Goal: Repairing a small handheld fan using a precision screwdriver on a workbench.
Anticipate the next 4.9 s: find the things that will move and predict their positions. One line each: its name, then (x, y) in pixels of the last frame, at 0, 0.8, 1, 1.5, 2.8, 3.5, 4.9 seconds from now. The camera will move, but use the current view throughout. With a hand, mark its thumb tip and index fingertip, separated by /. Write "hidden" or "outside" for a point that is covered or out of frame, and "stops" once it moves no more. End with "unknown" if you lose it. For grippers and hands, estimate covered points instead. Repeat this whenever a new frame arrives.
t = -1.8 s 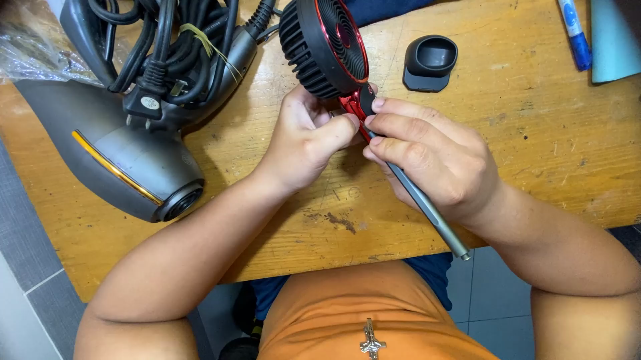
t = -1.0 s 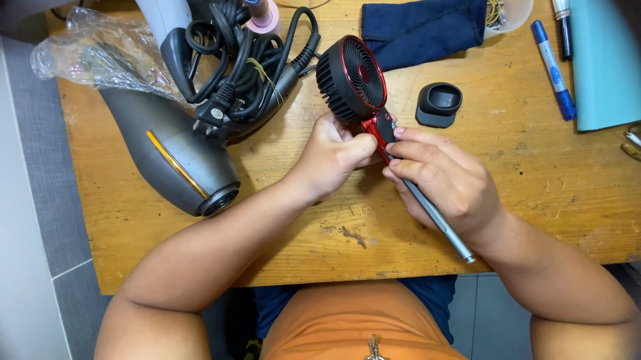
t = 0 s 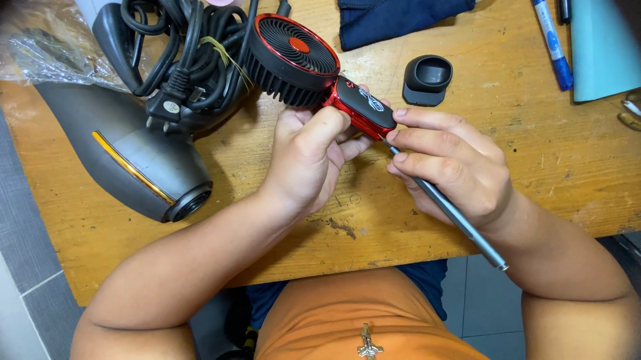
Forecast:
black and red handheld fan: (317, 78) (319, 83) (316, 78) (333, 76) (338, 78) (328, 80) (331, 72)
gray precision screwdriver: (445, 204) (423, 194) (434, 192) (464, 213) (484, 179) (450, 196) (454, 194)
black cover plate with logo and button hole: (365, 102) (365, 105) (363, 101) (369, 103) (383, 106) (376, 109) (371, 107)
left hand: (351, 111)/(364, 97) (360, 109)/(363, 104) (349, 110)/(360, 107) (344, 115)/(376, 94) (368, 127)/(359, 84) (375, 119)/(375, 95) (356, 108)/(358, 84)
right hand: (389, 163)/(396, 157) (381, 154)/(390, 149) (388, 154)/(391, 150) (402, 166)/(412, 160) (405, 146)/(415, 139) (392, 151)/(401, 149) (403, 153)/(403, 150)

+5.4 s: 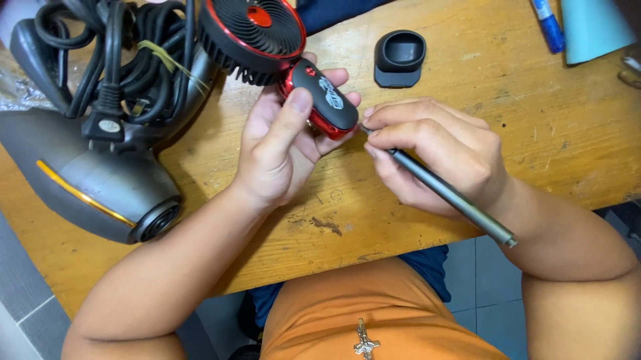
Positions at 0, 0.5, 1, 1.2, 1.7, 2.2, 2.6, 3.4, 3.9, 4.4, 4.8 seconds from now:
black and red handheld fan: (276, 58) (283, 50) (290, 53) (290, 52) (302, 67) (328, 82) (329, 82) (344, 90) (320, 66) (286, 57) (285, 58)
gray precision screwdriver: (439, 186) (429, 189) (436, 186) (423, 186) (414, 185) (428, 178) (420, 173) (465, 110) (489, 135) (438, 195) (441, 186)
black cover plate with logo and button hole: (324, 94) (317, 92) (317, 97) (313, 97) (308, 124) (316, 136) (314, 138) (337, 149) (341, 120) (323, 94) (324, 90)
left hand: (305, 97)/(312, 62) (291, 88)/(319, 53) (289, 83)/(334, 59) (286, 82)/(335, 62) (281, 85)/(346, 87) (299, 86)/(366, 112) (299, 88)/(356, 115) (318, 113)/(357, 120) (312, 99)/(350, 80) (296, 92)/(326, 70) (299, 91)/(335, 85)
right hand: (371, 140)/(375, 139) (369, 149)/(368, 146) (363, 148)/(369, 143) (363, 149)/(362, 150) (349, 162)/(346, 160) (346, 156)/(354, 145) (357, 141)/(358, 142) (374, 123)/(382, 107) (391, 127)/(397, 111) (367, 158)/(373, 150) (365, 149)/(375, 141)

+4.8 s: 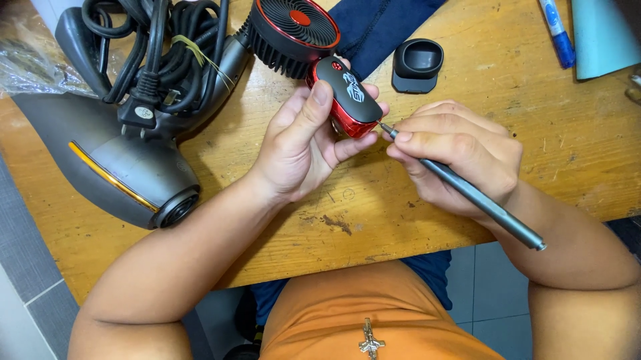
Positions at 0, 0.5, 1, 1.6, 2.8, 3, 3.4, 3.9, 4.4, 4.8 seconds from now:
black and red handheld fan: (314, 58) (303, 57) (308, 71) (333, 83) (315, 90) (312, 80) (350, 99) (361, 93) (359, 91) (354, 87)
gray precision screwdriver: (461, 185) (454, 180) (448, 185) (447, 192) (390, 207) (406, 219) (523, 126) (515, 127) (510, 113) (505, 117)
black cover plate with logo and button hole: (349, 90) (348, 88) (360, 101) (377, 115) (358, 118) (355, 114) (369, 159) (364, 161) (365, 158) (364, 148)
left hand: (326, 90)/(358, 86) (333, 97)/(338, 74) (354, 117)/(344, 86) (374, 137)/(346, 93) (351, 136)/(369, 98) (344, 130)/(368, 96) (354, 159)/(388, 120) (345, 156)/(388, 125) (347, 153)/(388, 119) (344, 146)/(386, 108)
right hand: (388, 147)/(399, 140) (382, 142)/(398, 137) (372, 149)/(395, 141) (376, 144)/(393, 140) (360, 156)/(353, 156) (369, 186)/(364, 176) (419, 130)/(424, 133) (420, 138)/(428, 131) (422, 128)/(417, 129) (417, 135)/(414, 132)

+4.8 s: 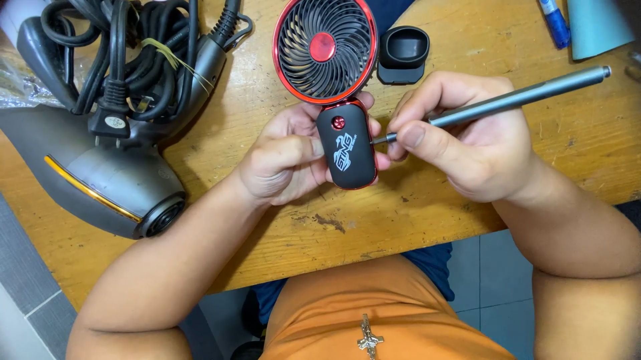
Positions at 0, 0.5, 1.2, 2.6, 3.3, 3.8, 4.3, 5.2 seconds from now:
black and red handheld fan: (333, 82) (320, 66) (298, 55) (291, 54) (302, 61) (312, 58) (330, 79) (308, 51)
gray precision screwdriver: (491, 106) (471, 73) (472, 108) (447, 178) (405, 127) (514, 22) (494, 61) (455, 137)
black cover plate with logo and button hole: (347, 146) (342, 118) (329, 98) (329, 90) (346, 94) outside (465, 24) (465, 24)
left hand: (324, 146)/(368, 102) (326, 126)/(353, 78) (314, 106)/(335, 62) (315, 107)/(332, 71) (331, 110)/(336, 85) (329, 117)/(340, 75) (347, 129)/(349, 97) (324, 110)/(339, 58)
right hand: (400, 129)/(397, 127) (401, 103)/(400, 119) (380, 135)/(387, 116) (356, 158)/(374, 139) (349, 130)/(373, 80) outside unknown

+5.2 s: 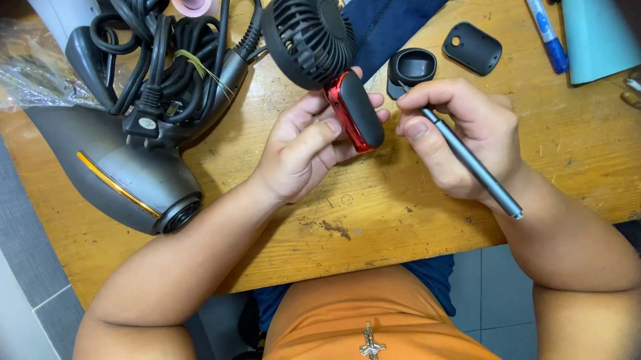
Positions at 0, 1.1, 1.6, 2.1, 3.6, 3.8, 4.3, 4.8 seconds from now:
black and red handheld fan: (327, 68) (306, 74) (304, 78) (324, 78) (298, 74) (296, 68) (293, 69) (302, 71)
gray precision screwdriver: (461, 151) (442, 178) (419, 175) (425, 172) (384, 195) (386, 194) (403, 198) (410, 200)
plain black cover plate: (362, 109) (352, 105) (355, 102) (361, 105) (346, 98) (343, 95) (339, 95) (339, 98)
left hand: (339, 122)/(354, 75) (338, 124)/(341, 73) (344, 123)/(338, 72) (353, 124)/(343, 97) (337, 113)/(332, 66) (335, 111)/(331, 67) (328, 113)/(333, 69) (325, 115)/(343, 73)
right hand: (409, 120)/(405, 102) (401, 152)/(399, 120) (369, 161)/(374, 140) (374, 151)/(375, 139) (346, 163)/(350, 156) (352, 160)/(351, 157) (364, 167)/(363, 160) (370, 166)/(370, 163)

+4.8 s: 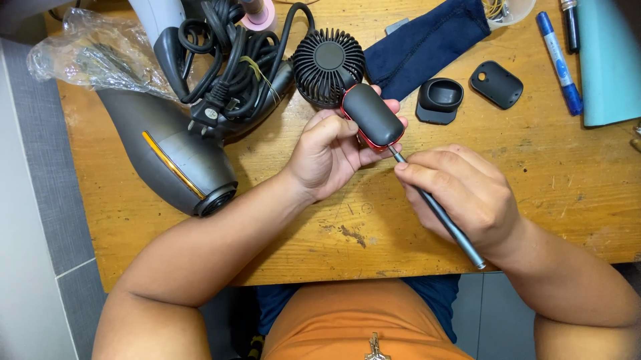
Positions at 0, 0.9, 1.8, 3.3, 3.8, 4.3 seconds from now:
black and red handheld fan: (345, 86) (349, 92) (362, 103) (378, 100) (368, 74) (370, 83)
gray precision screwdriver: (436, 206) (502, 190) (420, 124) hidden (469, 119) (461, 133)
plain black cover plate: (373, 114) (379, 133) hidden (522, 94) stops
navy blue cloth sleeve: (427, 48) (427, 48) (427, 48) hidden outside hidden
left hand: (361, 125)/(379, 92) (355, 145)/(385, 102) (380, 155)/(396, 117) (377, 154)/(403, 112) (381, 132)/(384, 93) (386, 138)/(379, 91)
right hand: (401, 172)/(402, 170) (447, 162)/(441, 158) (410, 130)/(406, 115) unknown

